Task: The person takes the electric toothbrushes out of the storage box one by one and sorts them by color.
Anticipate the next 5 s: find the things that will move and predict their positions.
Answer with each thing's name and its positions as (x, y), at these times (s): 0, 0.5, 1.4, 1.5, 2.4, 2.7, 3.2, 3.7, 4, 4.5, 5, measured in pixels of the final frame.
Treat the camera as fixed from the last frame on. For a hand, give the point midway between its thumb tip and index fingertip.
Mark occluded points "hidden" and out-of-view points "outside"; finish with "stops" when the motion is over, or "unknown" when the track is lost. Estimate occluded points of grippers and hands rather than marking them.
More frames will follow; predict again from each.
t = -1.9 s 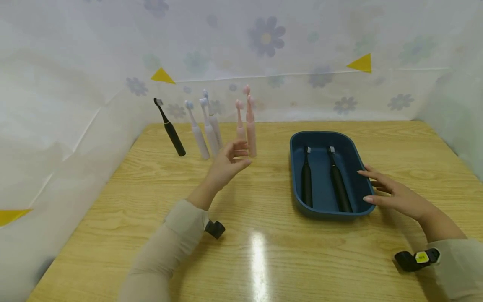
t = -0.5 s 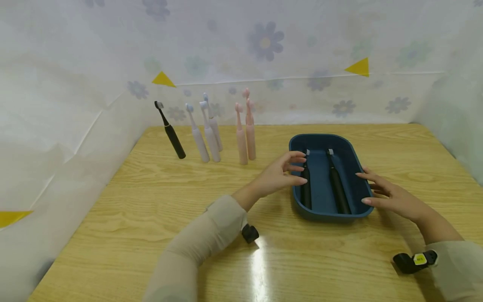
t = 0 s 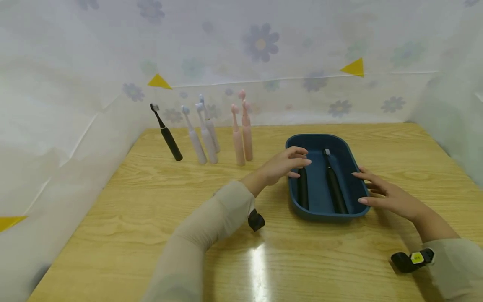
black electric toothbrush: (303, 180) (303, 180) (305, 180) (305, 180) (308, 179) (309, 179) (314, 178) (315, 169) (314, 161) (310, 155) (301, 149)
left hand: (312, 156) (317, 152) (325, 155) (324, 156) (323, 160) (325, 164) (325, 166) (324, 154) (321, 147) (316, 140) (305, 135)

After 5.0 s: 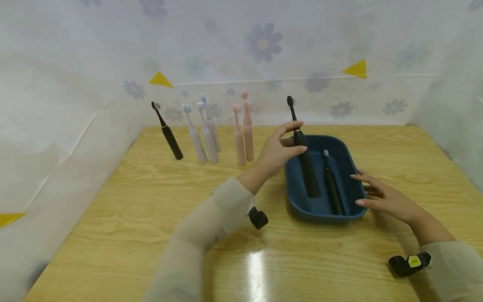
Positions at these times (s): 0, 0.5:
black electric toothbrush: (303, 150) (281, 151)
left hand: (307, 135) (284, 135)

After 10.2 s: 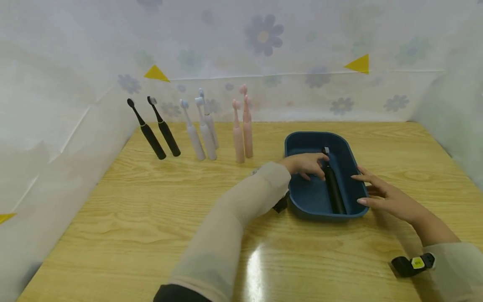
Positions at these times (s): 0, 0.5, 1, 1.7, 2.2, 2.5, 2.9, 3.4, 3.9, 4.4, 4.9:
black electric toothbrush: (332, 180) (332, 180) (328, 181) (331, 177) (333, 175) (334, 175) (332, 171) (328, 165) (323, 154) (308, 150) (281, 150)
left hand: (332, 170) (330, 171) (328, 173) (336, 170) (340, 169) (341, 167) (339, 161) (335, 153) (329, 140) (313, 137) (283, 135)

